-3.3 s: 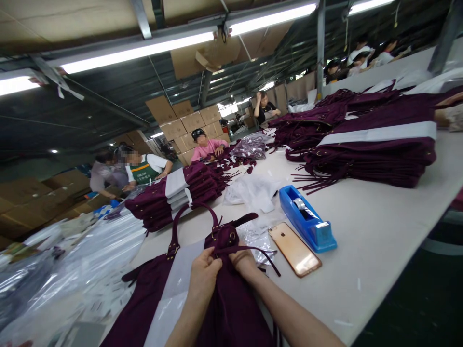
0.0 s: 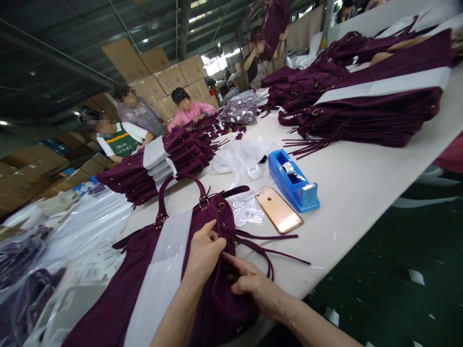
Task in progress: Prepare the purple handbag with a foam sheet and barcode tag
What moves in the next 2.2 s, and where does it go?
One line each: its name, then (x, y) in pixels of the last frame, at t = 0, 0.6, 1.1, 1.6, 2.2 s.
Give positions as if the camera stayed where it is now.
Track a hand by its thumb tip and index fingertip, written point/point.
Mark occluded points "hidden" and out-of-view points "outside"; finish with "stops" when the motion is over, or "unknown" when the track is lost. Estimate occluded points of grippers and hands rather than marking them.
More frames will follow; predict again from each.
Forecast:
right hand: (239, 292)/(218, 255) (225, 277)/(211, 253) (233, 246)/(229, 238) (236, 239)/(239, 235) (232, 279)/(225, 267)

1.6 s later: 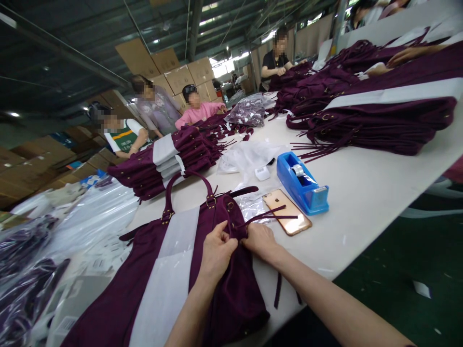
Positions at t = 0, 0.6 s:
right hand: (243, 237)/(246, 233) (240, 276)/(233, 264)

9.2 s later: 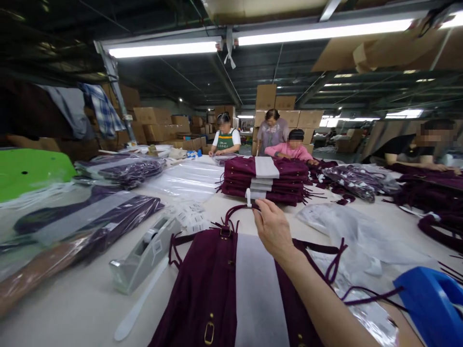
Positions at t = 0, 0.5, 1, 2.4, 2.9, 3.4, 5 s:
purple handbag with white foam band: (246, 294) (251, 293) (252, 305) (252, 295) (238, 291) (241, 286) (252, 294)
right hand: (257, 218)/(257, 207) (244, 256)/(251, 242) (247, 308)/(245, 284) (252, 315)/(246, 293) unknown

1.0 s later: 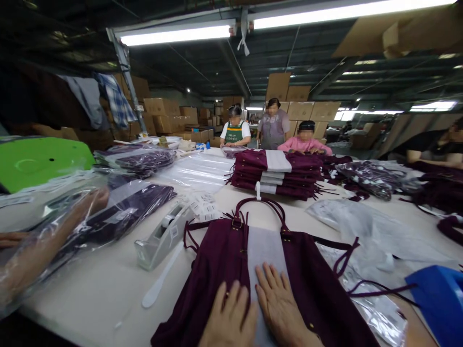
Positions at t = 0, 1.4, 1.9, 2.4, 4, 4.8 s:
purple handbag with white foam band: (262, 287) (262, 279) (252, 273) (254, 269) (260, 278) (256, 277)
left hand: (242, 336)/(245, 297) (185, 311)/(188, 301) (186, 301)/(178, 311) (183, 326)/(198, 295) (218, 223)/(213, 225) (220, 221)/(212, 226)

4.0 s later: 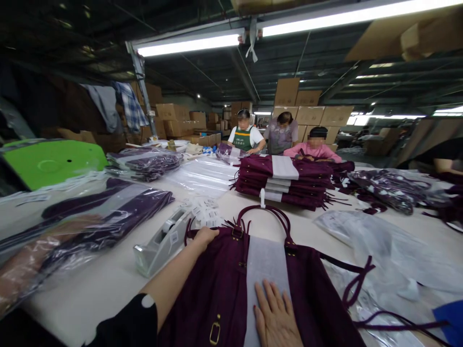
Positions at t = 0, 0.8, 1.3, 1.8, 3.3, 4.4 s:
purple handbag with white foam band: (262, 294) (257, 292) (255, 279) (252, 283) (252, 308) (252, 276)
white barcode tag: hidden hidden hidden outside (305, 283) hidden
thin plastic tag fastener: hidden hidden hidden hidden (255, 324) (234, 243)
left hand: (219, 231)/(214, 232) (221, 229)/(213, 233) (217, 249)/(227, 246) (233, 252)/(233, 242) (276, 308)/(279, 301) (228, 241)/(235, 236)
right hand: (255, 308)/(254, 285) (253, 307)/(255, 284) (253, 306)/(257, 281) outside/(413, 345) (304, 271)/(309, 273) (238, 240)/(241, 248)

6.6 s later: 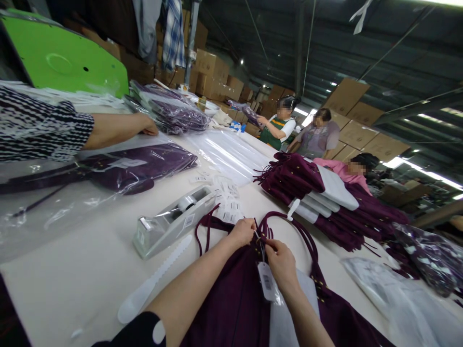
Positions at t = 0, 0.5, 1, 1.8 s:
white barcode tag: (267, 281) (265, 278) (265, 278) (262, 263)
right hand: (266, 244)/(263, 241) (258, 234)/(253, 234) (260, 234)/(256, 234) (257, 264)/(263, 257)

